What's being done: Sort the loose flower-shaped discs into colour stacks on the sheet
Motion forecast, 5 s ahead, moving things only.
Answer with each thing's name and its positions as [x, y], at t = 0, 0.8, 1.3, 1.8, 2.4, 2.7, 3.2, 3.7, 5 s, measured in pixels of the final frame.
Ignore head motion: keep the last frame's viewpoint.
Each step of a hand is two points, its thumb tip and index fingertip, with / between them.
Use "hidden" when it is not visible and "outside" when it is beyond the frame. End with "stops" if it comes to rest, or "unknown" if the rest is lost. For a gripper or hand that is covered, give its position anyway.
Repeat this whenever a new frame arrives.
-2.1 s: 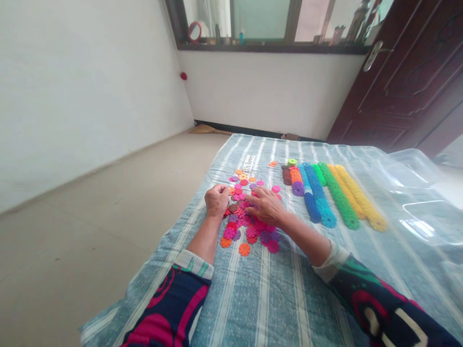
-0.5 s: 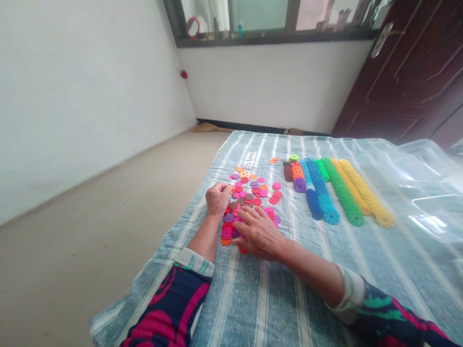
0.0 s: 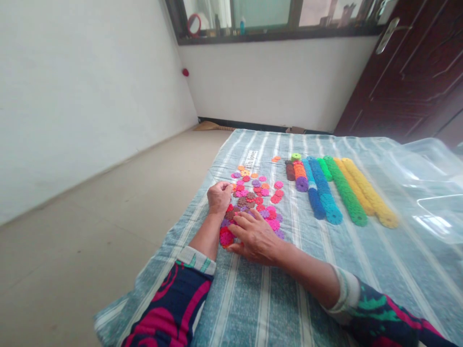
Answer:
brown flower-shaped disc: hidden hidden hidden hidden hidden hidden [248, 198] [289, 173] hidden
right hand: [226, 249]/[231, 234] [224, 262]/[233, 247] [241, 236]/[249, 237] [247, 227]/[254, 230] [246, 214]/[248, 212] [245, 215]/[246, 214] [248, 204]/[249, 209] [291, 172]/[292, 179] [248, 197]/[250, 198]

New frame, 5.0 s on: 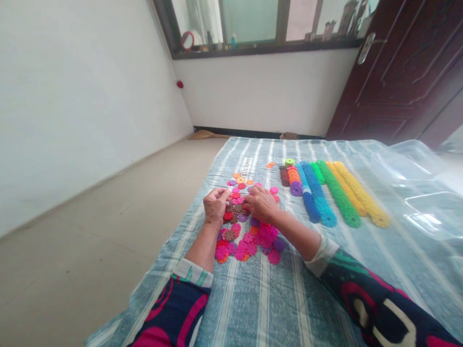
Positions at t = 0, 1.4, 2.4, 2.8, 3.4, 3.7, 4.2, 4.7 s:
brown flower-shaped disc: [245, 205] [285, 180] hidden hidden hidden hidden hidden hidden
brown flower-shaped disc: hidden hidden hidden [241, 211] [246, 210] [247, 209] [258, 196] [286, 180]
right hand: [245, 205]/[247, 205] [288, 179]/[285, 181] [237, 207]/[235, 205] [241, 206]/[240, 203] [247, 208]/[249, 211] [249, 210]/[250, 211] [259, 195]/[257, 200] [289, 180]/[287, 183]

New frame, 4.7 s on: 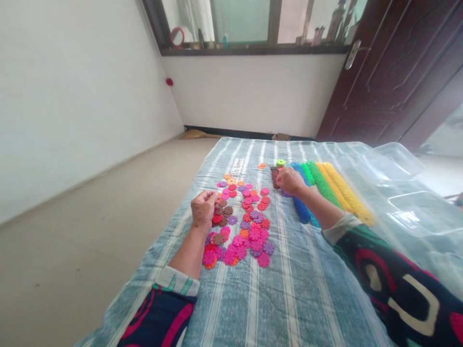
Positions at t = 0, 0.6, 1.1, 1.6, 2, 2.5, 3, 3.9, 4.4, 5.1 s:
brown flower-shaped disc: hidden hidden [227, 212] [241, 200] [276, 184] hidden hidden hidden hidden hidden
brown flower-shaped disc: hidden hidden hidden [229, 212] [229, 212] [229, 212] [229, 212] [265, 187] [276, 184] hidden
right hand: [280, 182]/[278, 185] [269, 185]/[268, 188] [225, 214]/[226, 211] [240, 198]/[240, 202] [279, 181]/[277, 185] [278, 183]/[277, 187] [246, 203]/[247, 206] [267, 184]/[265, 187] [279, 183]/[278, 187] [265, 191]/[267, 193]

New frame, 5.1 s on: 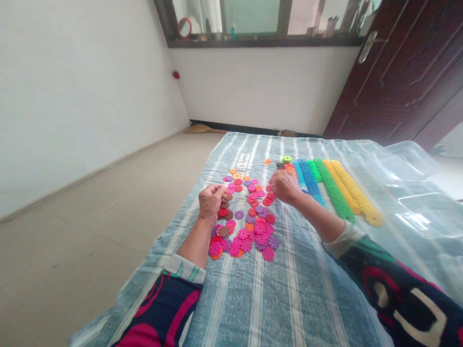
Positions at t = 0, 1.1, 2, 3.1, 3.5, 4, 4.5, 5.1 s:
brown flower-shaped disc: [227, 197] [227, 198] [283, 179] hidden hidden hidden hidden hidden
brown flower-shaped disc: hidden hidden [229, 197] [228, 198] [230, 196] [281, 181] stops
right hand: [270, 186]/[272, 188] [227, 201]/[226, 203] [285, 179]/[285, 183] [227, 202]/[228, 202] [229, 196]/[229, 200] [282, 179]/[281, 183] [284, 180]/[283, 183] [277, 187]/[275, 192]

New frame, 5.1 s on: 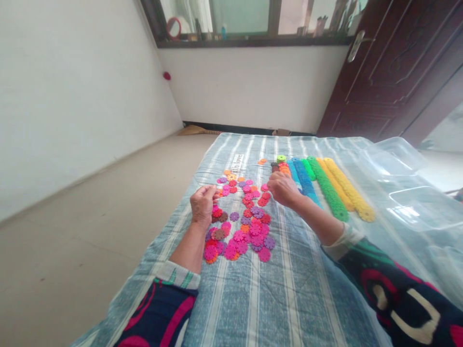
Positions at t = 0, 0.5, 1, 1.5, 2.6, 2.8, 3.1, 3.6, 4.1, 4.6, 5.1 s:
right hand: [272, 187]/[270, 192] [285, 180]/[282, 181] [282, 180]/[280, 181] [281, 183]/[277, 182] [283, 178]/[280, 178] [278, 182]/[279, 181] [279, 182]/[279, 182] [280, 182]/[279, 183] [247, 216]/[251, 221] [234, 218]/[237, 222] [223, 219]/[226, 220]

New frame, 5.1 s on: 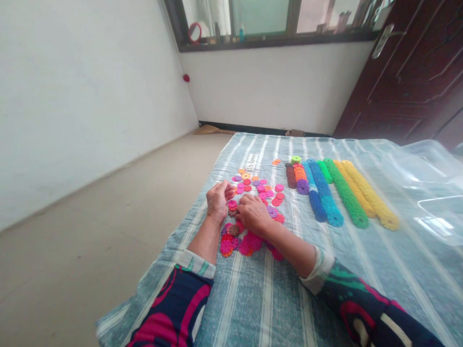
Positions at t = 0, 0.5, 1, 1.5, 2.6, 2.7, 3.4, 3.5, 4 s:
brown flower-shaped disc: [238, 215] [243, 208] [245, 205] [279, 180] [291, 185] [291, 185] [291, 185] [291, 185] hidden
left hand: [230, 180]/[230, 185] [231, 180]/[232, 185] [236, 182]/[236, 188] stops
right hand: [237, 214]/[239, 216] [244, 205]/[246, 213] [248, 202]/[251, 208] [280, 178]/[279, 185] [293, 184]/[291, 184] [292, 187]/[288, 185] [292, 187]/[288, 185] [292, 186]/[288, 185] [285, 187]/[282, 185]

